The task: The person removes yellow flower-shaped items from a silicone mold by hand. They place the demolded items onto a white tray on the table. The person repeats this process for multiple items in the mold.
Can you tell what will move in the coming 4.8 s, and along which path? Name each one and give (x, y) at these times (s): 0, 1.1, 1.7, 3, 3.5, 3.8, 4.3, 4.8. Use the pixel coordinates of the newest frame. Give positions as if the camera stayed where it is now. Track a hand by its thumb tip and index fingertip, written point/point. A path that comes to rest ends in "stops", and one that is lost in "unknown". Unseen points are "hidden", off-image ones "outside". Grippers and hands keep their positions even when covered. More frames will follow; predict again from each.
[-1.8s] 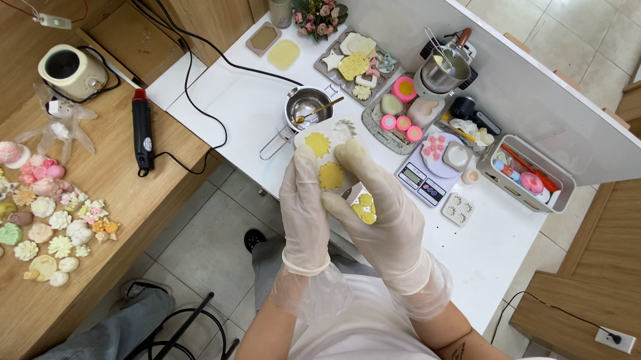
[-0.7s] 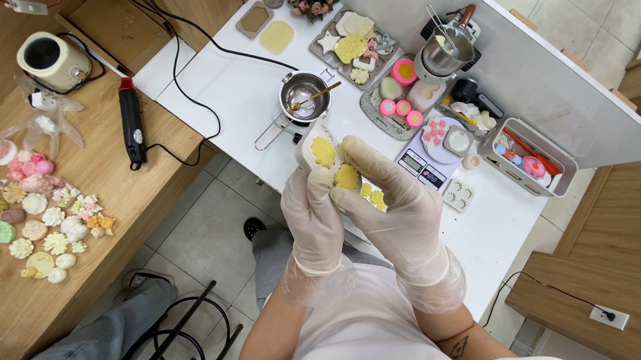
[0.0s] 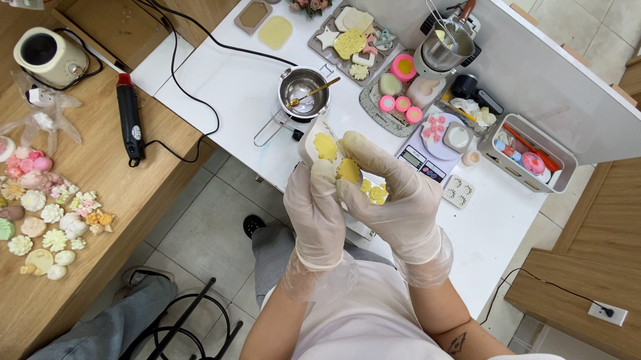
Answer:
white four-cavity silicone flower mold: (332, 152) (338, 138) (349, 169) (354, 170) (355, 162) (352, 165) stops
yellow molded flower: (348, 171) (336, 162) (363, 190) (351, 151) (348, 146) (352, 151) (360, 157) (369, 148)
yellow molded flower: (324, 146) (317, 132) (329, 186) (370, 165) (368, 150) hidden hidden hidden
left hand: (322, 167)/(333, 163) (306, 153)/(320, 139) (300, 143)/(331, 135) (323, 161)/(337, 165) (330, 154)/(344, 157) (329, 156)/(343, 155) (340, 166)/(348, 173) (338, 160)/(345, 166)
right hand: (342, 178)/(359, 139) (370, 161)/(385, 121) (373, 160)/(369, 121) (368, 141)/(355, 145) (370, 143)/(383, 113) (341, 170)/(362, 132) (344, 171)/(358, 132) (365, 159)/(371, 128)

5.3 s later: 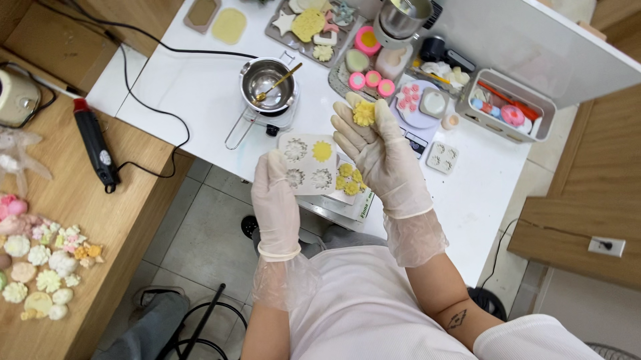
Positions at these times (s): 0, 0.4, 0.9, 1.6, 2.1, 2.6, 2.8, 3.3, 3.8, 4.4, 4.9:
white four-cavity silicone flower mold: (307, 164) (313, 172) (339, 174) (343, 179) (342, 179) (335, 183) (336, 185) (331, 198) (306, 176) (312, 170) (305, 160)
yellow molded flower: (365, 113) (411, 148) (403, 195) (406, 180) (402, 182) (389, 181) stops
yellow molded flower: (322, 151) (327, 162) (354, 167) (358, 172) (357, 172) (349, 175) (352, 176) (335, 182) (304, 158) (310, 151) (293, 140)
left hand: (273, 157)/(291, 159) (282, 160)/(297, 161) (314, 161)/(324, 167) (321, 165)/(329, 169) (319, 166)/(328, 170) (310, 171)/(321, 178) (309, 174)/(322, 179) (316, 179)/(320, 176) (274, 155)/(283, 153) (277, 153)/(286, 151) (263, 149)/(280, 146)
right hand: (387, 106)/(353, 99) (411, 147)/(388, 150) (394, 193)/(390, 197) (388, 194)/(395, 185) (385, 197)/(393, 189) (391, 193)/(400, 185) (409, 171)/(402, 162) (340, 159)/(325, 153) (301, 180)/(310, 136) (301, 176)/(319, 119) (312, 159)/(329, 97)

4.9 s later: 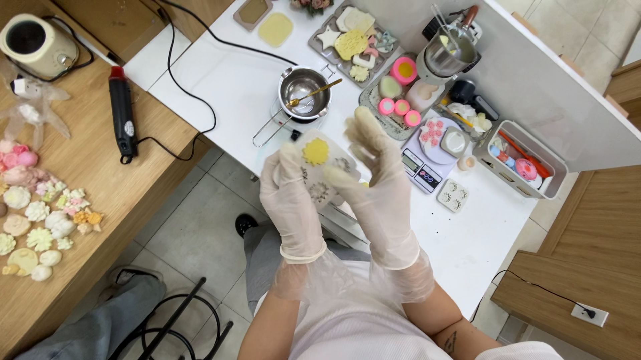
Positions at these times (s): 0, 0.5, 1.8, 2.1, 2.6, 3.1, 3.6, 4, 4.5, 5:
white four-cavity silicone flower mold: (322, 172) (352, 187) (350, 168) (341, 170) (330, 162) (316, 153) (324, 157) (333, 168) (333, 172) (311, 169)
yellow molded flower: (316, 151) (337, 179) (334, 161) (342, 162) (355, 130) (365, 119) (398, 177) (371, 200) (362, 214) (363, 216)
left hand: (286, 154)/(301, 154) (311, 158)/(326, 167) (293, 146)/(318, 155) (301, 146)/(323, 160) (288, 134)/(312, 140) (270, 135)/(286, 123) (274, 152)/(278, 134) (280, 161)/(278, 145) (282, 162)/(278, 149) (263, 150)/(271, 142)
right hand: (331, 172)/(358, 119) (361, 143)/(354, 122) (319, 184)/(351, 114) (328, 180)/(347, 131) (379, 122)/(354, 108) (397, 115)/(365, 99) (410, 176)/(400, 165) (378, 202)/(375, 199) (365, 215)/(368, 213) (369, 221)/(373, 218)

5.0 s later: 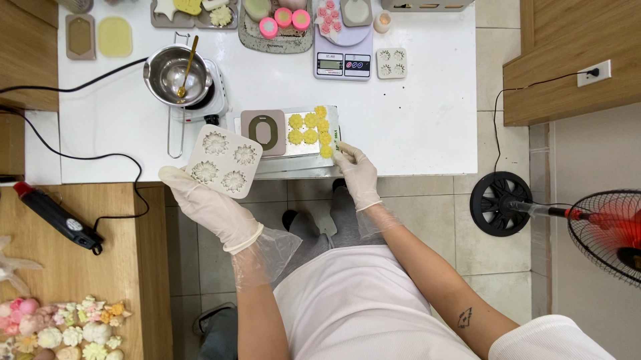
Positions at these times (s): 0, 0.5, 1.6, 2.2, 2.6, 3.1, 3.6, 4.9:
white four-cavity silicone flower mold: (224, 162) (213, 173) (381, 171) (389, 107) (385, 102) (386, 102) (392, 96) (392, 96)
left hand: (167, 179)/(178, 159) (156, 189)/(169, 167) (266, 213)/(272, 229) (282, 203)/(287, 220) (304, 207)/(311, 223) (311, 190)/(317, 205) (291, 171)/(291, 164) (304, 167)/(292, 154)
right hand: (334, 153)/(338, 145) (323, 160)/(337, 144) (386, 172)/(392, 172) (397, 104)/(401, 101) (369, 120)/(405, 93) (369, 116)/(407, 94) (344, 127)/(357, 82) (308, 154)/(314, 105)

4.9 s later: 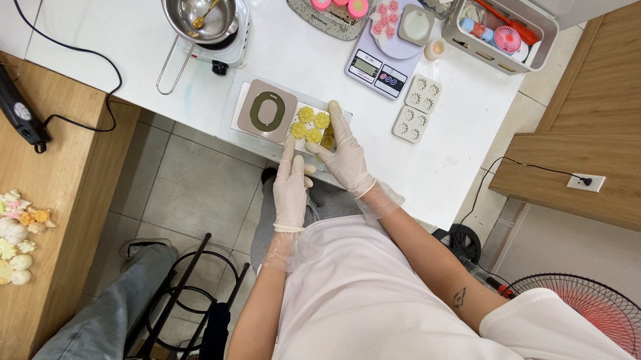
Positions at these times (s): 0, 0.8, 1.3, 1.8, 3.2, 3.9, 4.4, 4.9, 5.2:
yellow molded flower: (320, 152) (320, 152) (320, 152) (320, 152) (328, 157) (317, 116) (314, 117) stops
left hand: (299, 159)/(291, 140) (302, 158)/(296, 140) (303, 159)/(296, 140) (303, 159)/(296, 139) (282, 187)/(290, 176) (276, 193)/(283, 181) (280, 191)/(287, 180) (285, 186)/(292, 175) (289, 184)/(296, 173)
right hand: (308, 148)/(334, 102) (308, 146)/(334, 98) (310, 146)/(333, 98) (310, 149)/(334, 97) (320, 160)/(339, 155) (309, 125)/(329, 117) (307, 127)/(325, 114) (305, 129)/(325, 110) (305, 131)/(323, 107)

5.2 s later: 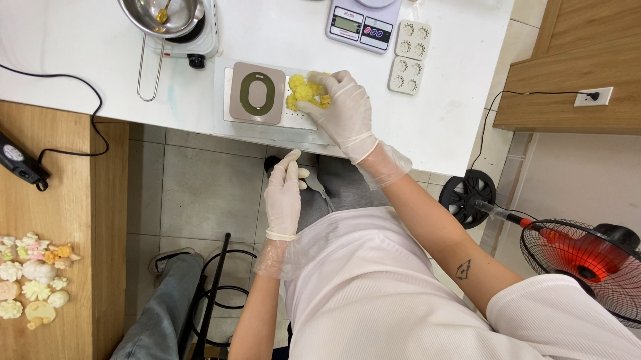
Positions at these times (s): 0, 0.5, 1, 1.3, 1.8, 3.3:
left hand: (295, 163)/(299, 152) (297, 160)/(302, 149) (298, 159)/(302, 148) (298, 157)/(303, 145) (308, 157)/(315, 149) (312, 149)/(322, 136)
right hand: (300, 106)/(313, 77) (299, 107)/(308, 82) (301, 103)/(312, 72) (325, 87)/(322, 74) (337, 81)/(331, 69) (335, 82)/(316, 63)

